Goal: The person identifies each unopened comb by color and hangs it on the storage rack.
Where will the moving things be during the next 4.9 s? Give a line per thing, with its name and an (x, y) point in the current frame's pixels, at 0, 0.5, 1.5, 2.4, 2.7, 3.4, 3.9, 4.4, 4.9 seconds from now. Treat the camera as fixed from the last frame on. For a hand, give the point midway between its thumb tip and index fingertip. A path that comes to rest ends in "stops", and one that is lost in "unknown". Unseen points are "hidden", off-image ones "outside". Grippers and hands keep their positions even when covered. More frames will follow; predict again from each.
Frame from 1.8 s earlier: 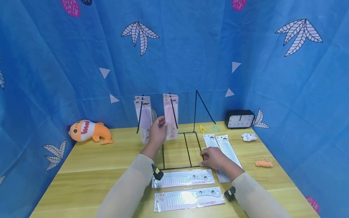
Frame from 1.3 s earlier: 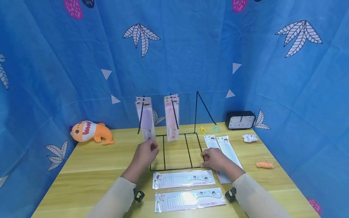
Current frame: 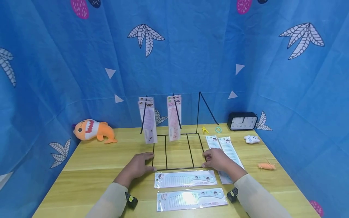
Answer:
packaged light blue comb: (232, 156) (232, 156) (234, 160) (238, 152) (234, 136) (226, 139) (213, 145) (212, 146) (207, 135)
right hand: (203, 159) (203, 159) (235, 156) (242, 143) (239, 134) (230, 141) (221, 147) (218, 145) (213, 134)

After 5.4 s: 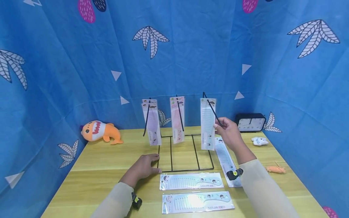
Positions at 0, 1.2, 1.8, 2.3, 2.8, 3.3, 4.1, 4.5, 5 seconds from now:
packaged light blue comb: (208, 124) (203, 115) stops
packaged light blue comb: (227, 161) (227, 161) (227, 161) (227, 161) (227, 160) (230, 163) (233, 156) (234, 144) (230, 142)
right hand: (214, 123) (210, 115) (214, 119) (228, 153) (231, 158) (234, 163) (239, 154) (238, 148) (233, 143)

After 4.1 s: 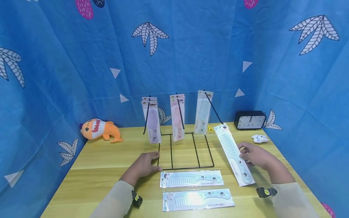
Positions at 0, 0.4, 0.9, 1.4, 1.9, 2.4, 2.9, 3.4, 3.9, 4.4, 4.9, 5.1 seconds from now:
packaged light blue comb: (234, 154) (235, 142) (232, 141) (221, 144) (218, 145) (214, 137) (208, 126) (205, 119) (204, 117) (204, 115) stops
right hand: (239, 152) (238, 146) (234, 141) (224, 144) (223, 146) (220, 142) (212, 130) (210, 122) (209, 121) (210, 120) (215, 126) (211, 144)

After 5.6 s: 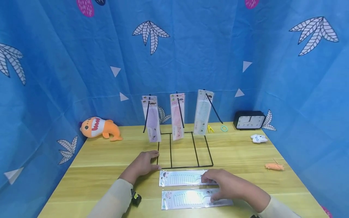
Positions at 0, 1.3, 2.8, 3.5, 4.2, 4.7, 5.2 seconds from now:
packaged light blue comb: (197, 199) (198, 200) (217, 145) (214, 137) (211, 128) (207, 120) (205, 117)
right hand: (206, 190) (204, 192) (222, 154) (221, 144) (218, 133) (214, 127) (211, 124)

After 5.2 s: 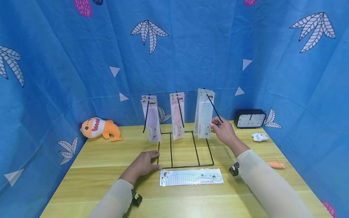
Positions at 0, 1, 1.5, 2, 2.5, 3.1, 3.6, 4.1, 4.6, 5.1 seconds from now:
packaged light blue comb: (191, 177) (191, 177) (191, 177) (191, 177) (192, 177) (192, 181) (193, 182) (194, 186) (196, 164) (217, 147)
right hand: (212, 123) (215, 122) (208, 161) (207, 178) (208, 178) (210, 183) (208, 181) (206, 179) (212, 169) (221, 158)

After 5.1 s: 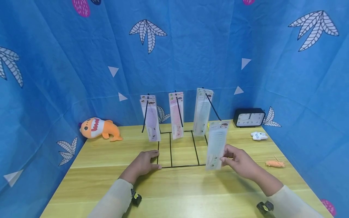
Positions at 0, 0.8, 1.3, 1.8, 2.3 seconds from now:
packaged light blue comb: (216, 146) (218, 143) (212, 133) (208, 122) (206, 119)
right hand: (220, 157) (222, 155) (219, 145) (214, 134) (212, 130)

